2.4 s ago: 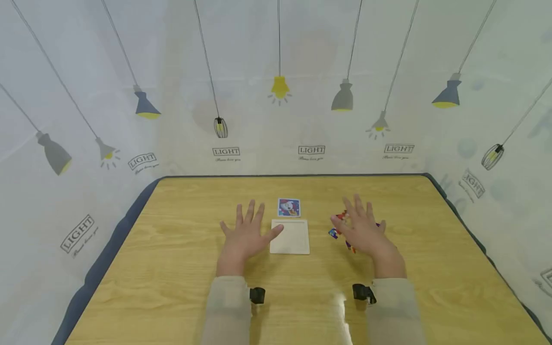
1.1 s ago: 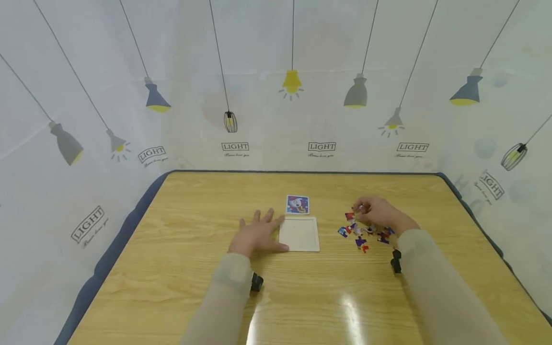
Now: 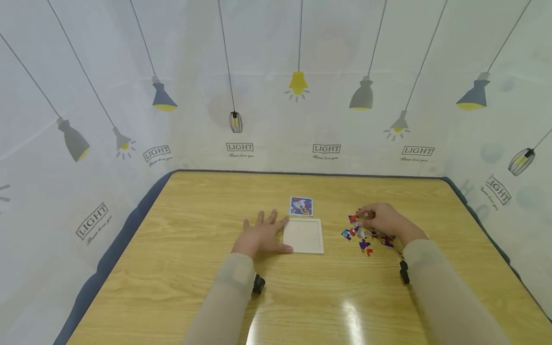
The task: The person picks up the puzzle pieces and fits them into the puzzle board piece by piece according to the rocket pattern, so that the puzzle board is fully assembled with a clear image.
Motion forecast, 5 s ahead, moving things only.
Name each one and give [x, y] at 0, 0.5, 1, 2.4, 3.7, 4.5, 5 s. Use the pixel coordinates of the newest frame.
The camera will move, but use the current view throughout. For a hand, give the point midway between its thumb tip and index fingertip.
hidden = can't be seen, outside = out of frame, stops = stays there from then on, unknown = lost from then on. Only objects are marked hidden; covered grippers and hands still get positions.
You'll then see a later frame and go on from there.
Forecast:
red corner puzzle piece: [354, 218] [331, 205] [294, 222] hidden [293, 225] stops
right hand: [353, 217] [331, 205] [297, 221] unknown

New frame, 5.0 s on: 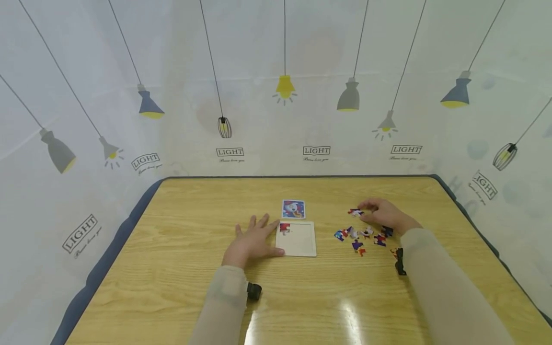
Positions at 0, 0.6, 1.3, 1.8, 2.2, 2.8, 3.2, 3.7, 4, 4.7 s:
white, red and blue edge puzzle piece: [355, 212] [356, 213] [358, 201] [317, 200] [298, 223] [295, 225] stops
right hand: [355, 210] [355, 211] [356, 201] [319, 199] [302, 221] [298, 223] stops

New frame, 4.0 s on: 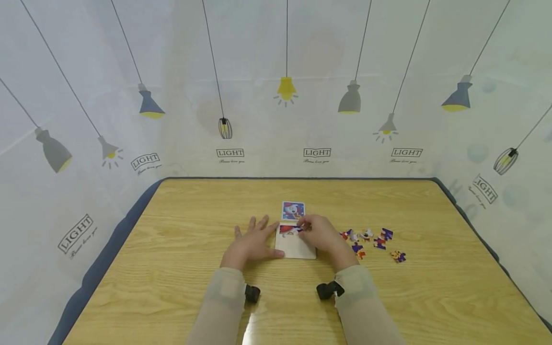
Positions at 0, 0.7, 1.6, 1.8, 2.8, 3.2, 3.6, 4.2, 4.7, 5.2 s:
right hand: [297, 227] [298, 228] [297, 229] [303, 226] [363, 219] [345, 227] [336, 232] [334, 229] [359, 222] [381, 236]

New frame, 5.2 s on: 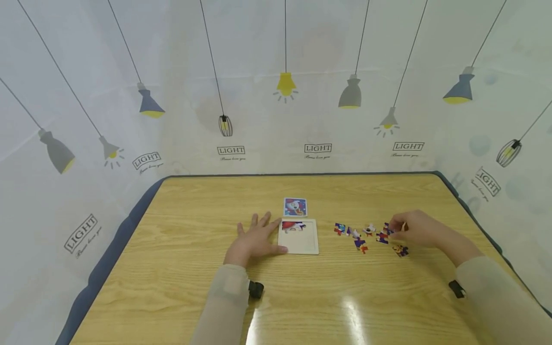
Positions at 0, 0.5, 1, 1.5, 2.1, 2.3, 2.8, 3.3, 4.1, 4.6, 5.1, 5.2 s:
dark purple corner puzzle piece: [388, 228] [388, 228] [388, 228] [388, 228] [390, 229] [392, 227] [375, 205] [341, 199] [310, 216] [309, 223] stops
right hand: [383, 231] [393, 245] [392, 241] [384, 226] [386, 228] [388, 227] [371, 206] [340, 199] [311, 215] [309, 221] stops

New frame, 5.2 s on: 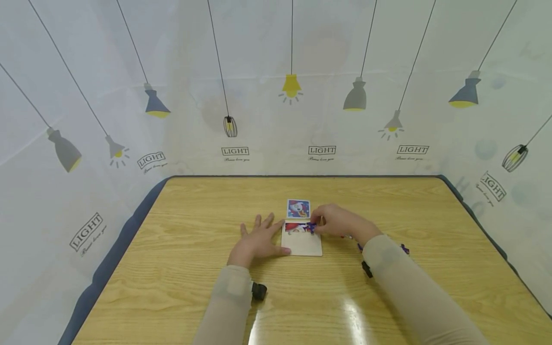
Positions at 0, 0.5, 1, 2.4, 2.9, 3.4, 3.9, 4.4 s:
right hand: [311, 226] [310, 227] [310, 226] [366, 222] [368, 229] stops

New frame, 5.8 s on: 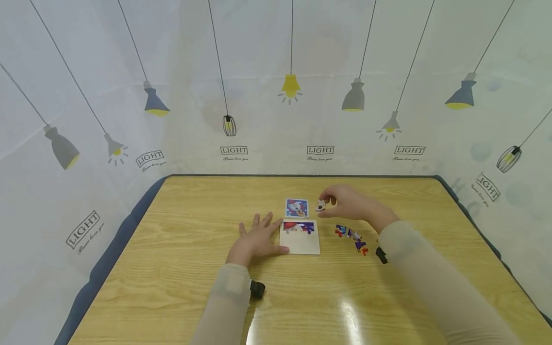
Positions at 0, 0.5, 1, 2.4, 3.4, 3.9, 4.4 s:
white and yellow center puzzle piece: [321, 206] [304, 218] [301, 227] [299, 234] stops
right hand: [317, 207] [302, 219] [299, 227] [297, 234] [340, 207] [355, 220] [359, 232]

